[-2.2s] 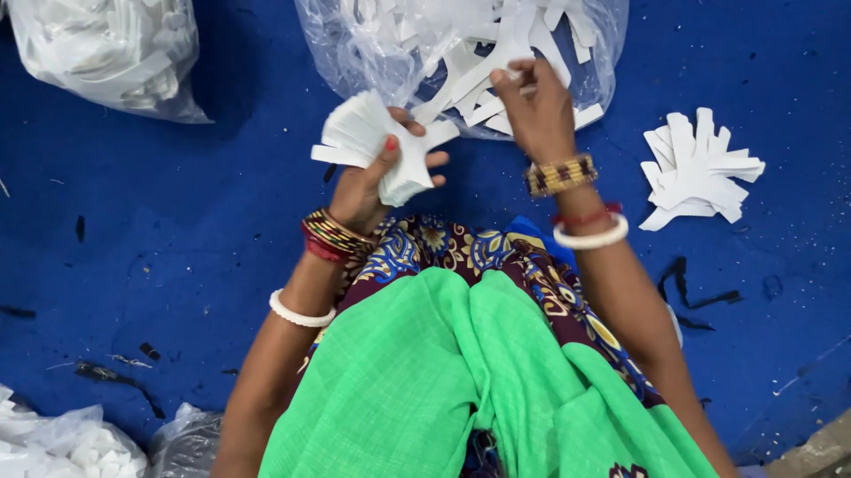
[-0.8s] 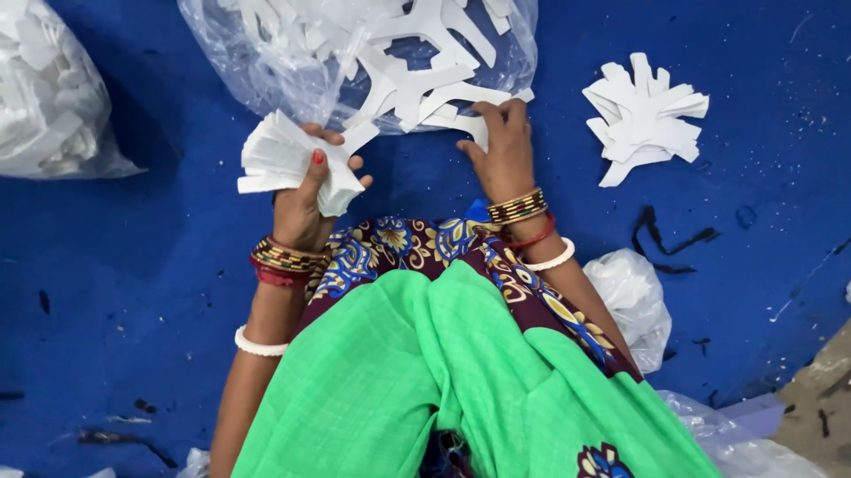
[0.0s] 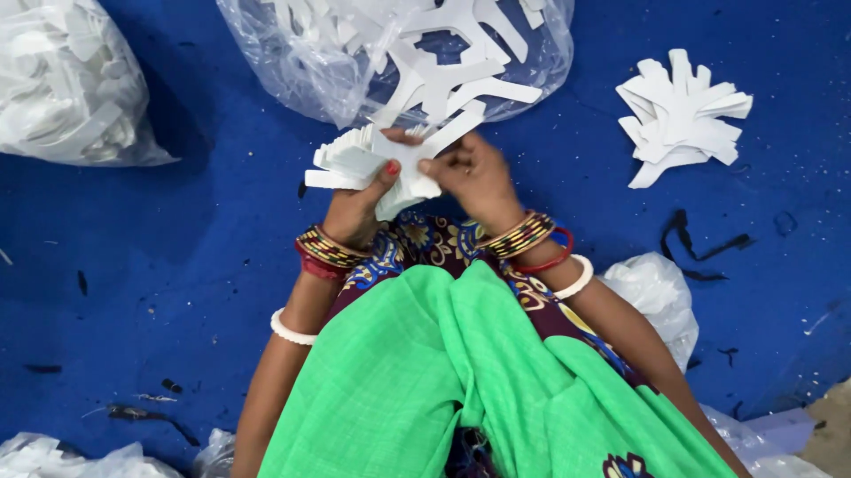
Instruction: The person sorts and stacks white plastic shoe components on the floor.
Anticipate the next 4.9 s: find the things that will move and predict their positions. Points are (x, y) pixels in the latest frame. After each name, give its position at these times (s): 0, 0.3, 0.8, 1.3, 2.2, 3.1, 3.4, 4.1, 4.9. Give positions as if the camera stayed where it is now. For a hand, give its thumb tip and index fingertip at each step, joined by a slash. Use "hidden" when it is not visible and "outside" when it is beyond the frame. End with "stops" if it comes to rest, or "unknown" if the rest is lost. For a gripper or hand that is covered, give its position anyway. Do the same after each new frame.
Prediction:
stack of white Y-shaped pieces: (376, 166) (331, 163) (315, 159) (315, 158) (319, 156) (314, 156) (315, 156) (316, 155) (333, 153)
white Y-shaped plastic piece: (487, 88) (482, 94) (546, 75) (673, 108) hidden hidden hidden hidden hidden
white Y-shaped plastic piece: (445, 76) (445, 76) (445, 76) (483, 83) (671, 115) hidden hidden hidden hidden
white Y-shaped plastic piece: hidden hidden hidden (439, 79) (438, 80) (670, 110) (669, 114) hidden hidden
white Y-shaped plastic piece: hidden hidden hidden hidden hidden (427, 80) (433, 77) (661, 111) hidden
white Y-shaped plastic piece: hidden hidden hidden hidden hidden (434, 99) (434, 99) (448, 87) (442, 87)
white Y-shaped plastic piece: hidden hidden hidden hidden (456, 22) (456, 22) (456, 22) (456, 22) (478, 25)
left hand: (398, 165)/(402, 132) (344, 154)/(350, 127) (333, 156)/(334, 126) (335, 154)/(336, 124) (336, 150)/(337, 119) (332, 148)/(332, 115) (333, 151)/(333, 118) (334, 149)/(334, 118) (351, 148)/(354, 117)
right hand: (426, 166)/(433, 148) (476, 108)/(485, 103) (561, 90)/(572, 69) (502, 107)/(522, 83) (448, 91)/(457, 75) (682, 124)/(709, 109) (457, 96)/(462, 78) (468, 93)/(462, 71) (491, 69)/(488, 29)

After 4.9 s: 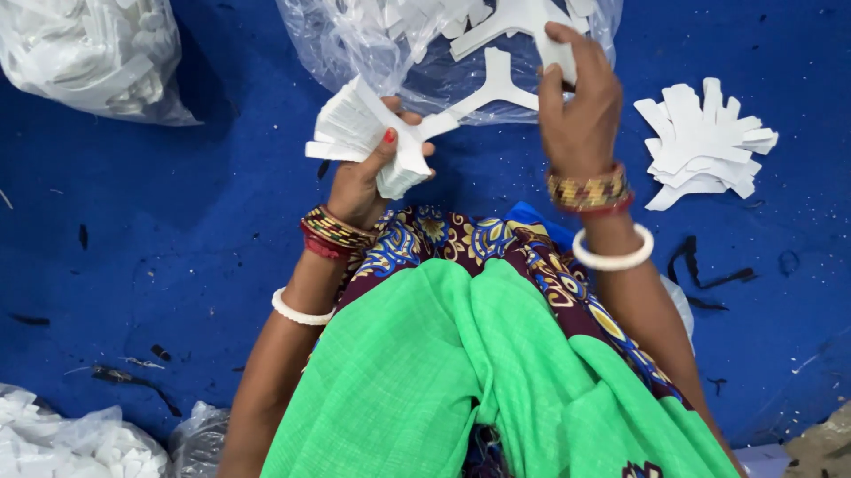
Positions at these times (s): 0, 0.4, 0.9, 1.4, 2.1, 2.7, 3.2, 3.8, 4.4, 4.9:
stack of white Y-shaped pieces: (372, 135) (387, 144) (354, 136) (356, 138) (352, 139) (358, 141) stops
white Y-shaped plastic piece: (499, 88) (499, 88) (498, 88) (652, 112) (699, 144) (699, 144) hidden hidden hidden hidden
white Y-shaped plastic piece: (545, 27) (420, 138) hidden hidden hidden hidden hidden hidden hidden hidden
white Y-shaped plastic piece: hidden (516, 16) (516, 16) (516, 16) (508, 28) (516, 98) (522, 115) (522, 115) (518, 115) (549, 102)
white Y-shaped plastic piece: hidden hidden hidden hidden hidden (511, 95) (610, 125) (703, 151) hidden hidden
white Y-shaped plastic piece: hidden hidden hidden hidden hidden (530, 17) (530, 17) (540, 20) (701, 148) (701, 148)
left hand: (393, 134)/(397, 102) (405, 142)/(415, 104) (373, 136)/(377, 102) (377, 141)/(380, 108) (377, 142)/(377, 106) (382, 144)/(382, 109) (380, 142)/(379, 107) (385, 144)/(383, 109) stops
right hand: (546, 74)/(551, 32) (443, 163)/(418, 134) (506, 112)/(522, 79) (679, 124)/(686, 110) (496, 69)/(477, 42) (519, 124)/(537, 100) (625, 148)/(638, 131) (550, 54)/(565, 30) (518, 147)/(536, 138) (578, 128)/(580, 113)

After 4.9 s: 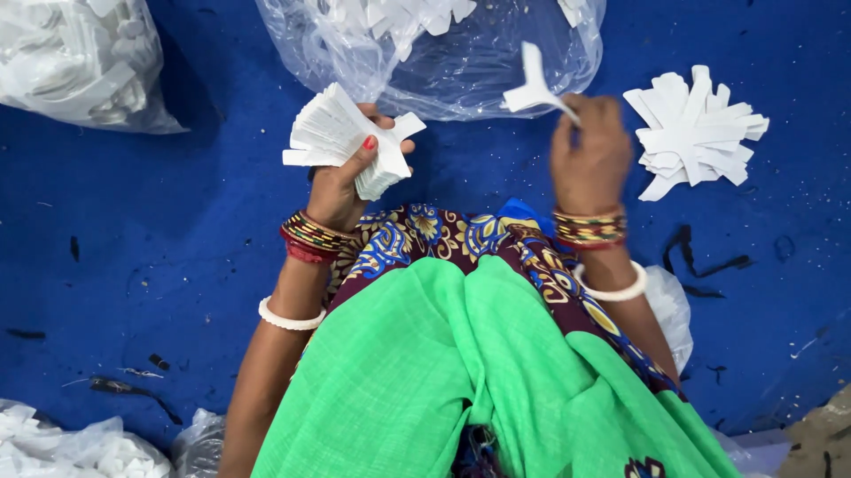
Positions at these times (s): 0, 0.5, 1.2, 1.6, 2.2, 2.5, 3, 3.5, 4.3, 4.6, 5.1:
stack of white Y-shaped pieces: (350, 139) (351, 140) (351, 139) (366, 144) (380, 155) (366, 138) (364, 142) (352, 139) (327, 135) stops
white Y-shaped plastic piece: (536, 92) (495, 88) (499, 91) (501, 95) (511, 94) (514, 89) (495, 106) (697, 126) (697, 126) hidden hidden
white Y-shaped plastic piece: hidden hidden (499, 88) (500, 104) (421, 157) hidden hidden hidden hidden hidden hidden
white Y-shaped plastic piece: hidden hidden hidden hidden hidden hidden hidden hidden (480, 82) (509, 124) (499, 126)
left hand: (374, 143)/(372, 107) (374, 143)/(372, 107) (378, 142)/(376, 106) (395, 145)/(395, 111) (407, 156)/(408, 127) (391, 139)/(396, 110) (387, 138)/(393, 112) (377, 136)/(383, 107) (349, 131)/(352, 103) stops
right hand: (567, 117)/(568, 102) (532, 66)/(525, 27) (496, 109)/(506, 125) (508, 133)/(506, 123) (436, 174)/(438, 174) (504, 111)/(519, 118) (505, 119)/(508, 130) (582, 86)/(589, 74) (515, 83)/(485, 57) (532, 167)/(523, 105) (500, 142)/(497, 104)

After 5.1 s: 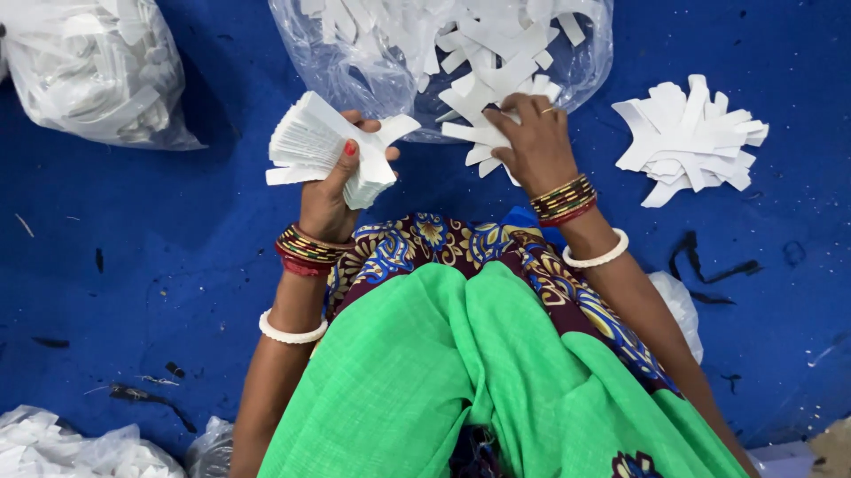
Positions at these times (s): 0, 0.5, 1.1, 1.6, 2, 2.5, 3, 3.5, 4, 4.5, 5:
stack of white Y-shaped pieces: (331, 149) (330, 146) (343, 152) (341, 126) (328, 131) (325, 153) (332, 146) (335, 147) (379, 146) (380, 158) (355, 156)
white Y-shaped plastic piece: (495, 134) (593, 141) (699, 128) (699, 128) hidden hidden hidden hidden hidden hidden hidden
white Y-shaped plastic piece: hidden (531, 134) (527, 129) (542, 126) (755, 73) (688, 151) (698, 128) (698, 128) hidden hidden hidden
white Y-shaped plastic piece: hidden hidden hidden hidden (551, 136) (551, 136) (551, 129) (540, 126) (451, 140) (412, 150) hidden
white Y-shaped plastic piece: hidden hidden hidden hidden hidden hidden hidden hidden hidden (468, 83) (482, 95)
left hand: (353, 145)/(356, 115) (353, 142)/(356, 113) (366, 146)/(370, 119) (360, 119)/(365, 91) (346, 123)/(348, 94) (340, 142)/(338, 113) (350, 138)/(349, 109) (353, 138)/(353, 111) (403, 140)/(415, 109) (409, 157)/(414, 129) (380, 152)/(383, 128)
right hand: (498, 150)/(493, 113) (612, 140)/(620, 114) (528, 147)/(547, 111) (551, 129)/(553, 104) (728, 112)/(755, 63) (667, 173)/(708, 143) (532, 155)/(538, 139) (529, 146)/(536, 117) (481, 150)/(477, 141) (433, 165)/(437, 154) (468, 134)/(489, 99)

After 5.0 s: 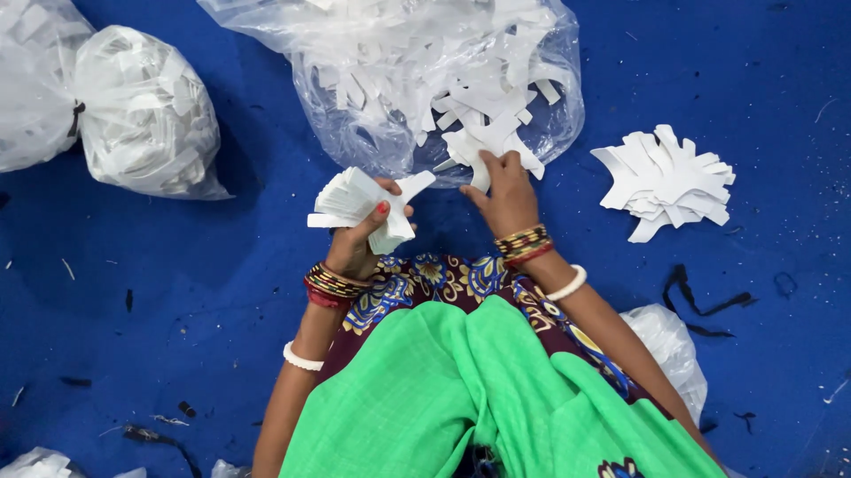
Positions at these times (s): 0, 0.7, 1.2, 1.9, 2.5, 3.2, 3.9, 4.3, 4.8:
stack of white Y-shaped pieces: (364, 210) (372, 208) (345, 224) (343, 220) (363, 210) (380, 214) (352, 209) (352, 214) (360, 219)
white Y-shaped plastic piece: (475, 154) (419, 198) hidden hidden hidden hidden hidden hidden hidden
white Y-shaped plastic piece: hidden (488, 142) (488, 142) (515, 127) (504, 155) (398, 219) hidden hidden hidden
white Y-shaped plastic piece: hidden hidden hidden hidden hidden hidden (475, 117) (471, 121) (656, 180)
left hand: (386, 205)/(389, 184) (390, 203)/(397, 181) (355, 210)/(362, 194) (359, 211)/(362, 194) (380, 205)/(388, 187) (402, 211)/(413, 178) (375, 207)/(374, 187) (373, 215)/(374, 197) (378, 214)/(385, 198)
right hand: (465, 187)/(482, 156) (441, 209)/(443, 187) (426, 185)/(440, 165) (499, 146)/(492, 135) (513, 145)/(478, 137) (407, 201)/(410, 198) (464, 144)/(467, 125) (485, 137)/(480, 115) (674, 186)/(677, 161)

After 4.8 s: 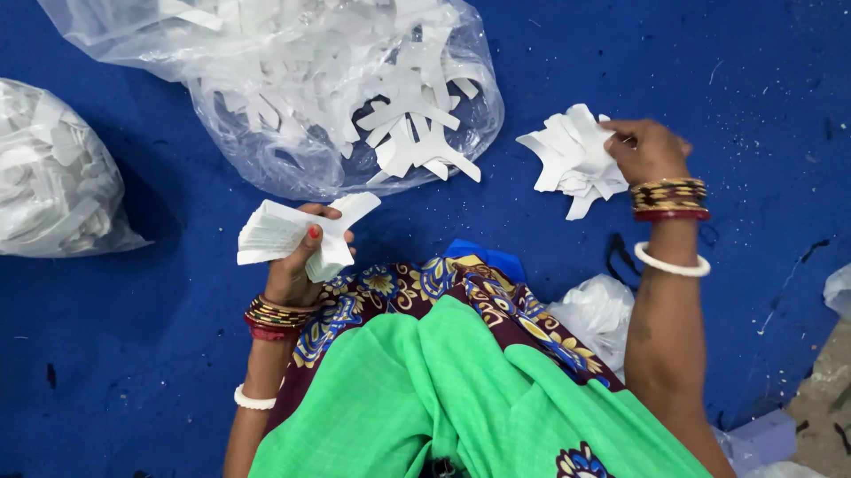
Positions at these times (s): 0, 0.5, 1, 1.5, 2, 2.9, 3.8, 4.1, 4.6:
stack of white Y-shaped pieces: (299, 236) (295, 234) (287, 231) (292, 229) (290, 234) (285, 233) (275, 232) (284, 231) (289, 236)
white Y-shaped plastic piece: (433, 145) (415, 141) (594, 135) hidden hidden hidden hidden hidden hidden
white Y-shaped plastic piece: hidden hidden (423, 130) (455, 145) (550, 134) (590, 142) hidden hidden hidden
white Y-shaped plastic piece: hidden hidden hidden (403, 96) (403, 96) (394, 104) (561, 114) (587, 137) (587, 137)
left hand: (317, 228)/(323, 209) (315, 225)/(322, 204) (306, 220)/(314, 201) (311, 216)/(320, 196) (310, 223)/(322, 207) (299, 219)/(302, 199) (292, 217)/(296, 198) (298, 217)/(301, 197) (305, 222)/(309, 200)
right hand: (608, 146)/(607, 121) (435, 149)/(432, 132) (460, 157)/(441, 121) (467, 150)/(476, 123) (547, 155)/(577, 111) (399, 119)/(385, 95) (570, 135)/(564, 111) (462, 133)/(459, 110) (419, 125)/(411, 119)

